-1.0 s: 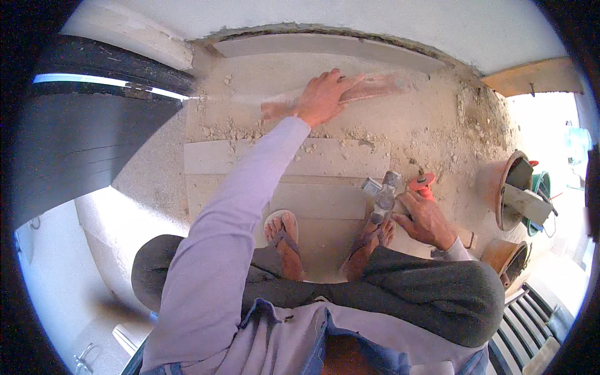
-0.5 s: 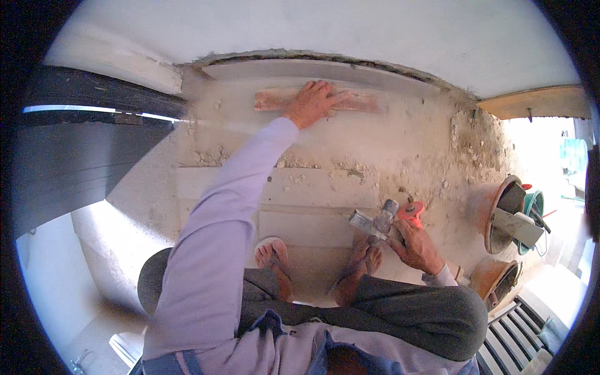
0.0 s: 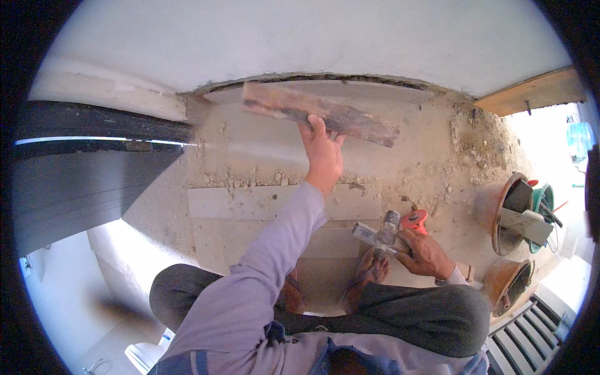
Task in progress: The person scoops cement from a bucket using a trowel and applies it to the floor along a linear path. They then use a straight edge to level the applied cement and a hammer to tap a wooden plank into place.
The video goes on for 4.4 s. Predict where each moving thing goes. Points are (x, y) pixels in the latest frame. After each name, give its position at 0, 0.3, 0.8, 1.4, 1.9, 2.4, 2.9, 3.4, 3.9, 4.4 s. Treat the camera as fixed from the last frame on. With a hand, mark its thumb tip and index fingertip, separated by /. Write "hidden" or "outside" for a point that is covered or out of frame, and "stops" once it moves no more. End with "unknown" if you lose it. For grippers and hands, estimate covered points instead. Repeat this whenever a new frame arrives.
worn wooden plank: (321, 112) (318, 113) (319, 115) (332, 100) (327, 99) (332, 99) (330, 98) (306, 100) (303, 99) (311, 95)
ball-peen hammer: (391, 237) (385, 244) (383, 222) (385, 223) (363, 182) (354, 136) (351, 135) (324, 157) (320, 135) (333, 154)
left hand: (311, 113)/(309, 109) (311, 117)/(314, 122) (318, 118)/(299, 104) (319, 101)/(314, 101) (316, 97)/(319, 102) (323, 95)/(325, 105) (317, 96)/(321, 105) (296, 98)/(298, 102) (295, 98)/(299, 108) (300, 97)/(303, 103)
right hand: (399, 256)/(399, 235) (395, 259)/(395, 240) (403, 236)/(397, 216) (404, 233)/(400, 220) (384, 193)/(378, 178) (376, 148)/(371, 139) (369, 149)/(362, 137) (345, 158)/(341, 150) (334, 145)/(335, 133) (350, 168)/(345, 153)

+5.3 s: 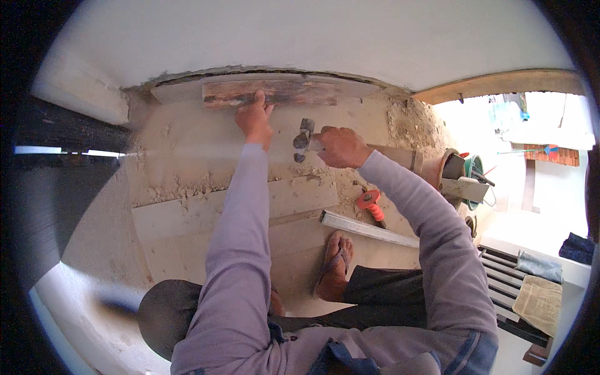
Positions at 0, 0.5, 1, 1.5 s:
worn wooden plank: (270, 93) (270, 93) (268, 94) (294, 98)
ball-peen hammer: (307, 142) (305, 129) (308, 142) (333, 130)
left hand: (259, 91)/(255, 99) (260, 91)/(253, 97) (267, 101)/(255, 98) (289, 98)/(278, 103)
right hand: (326, 152)/(319, 141) (328, 143)/(320, 131) (328, 150)/(320, 140) (352, 141)/(347, 135)

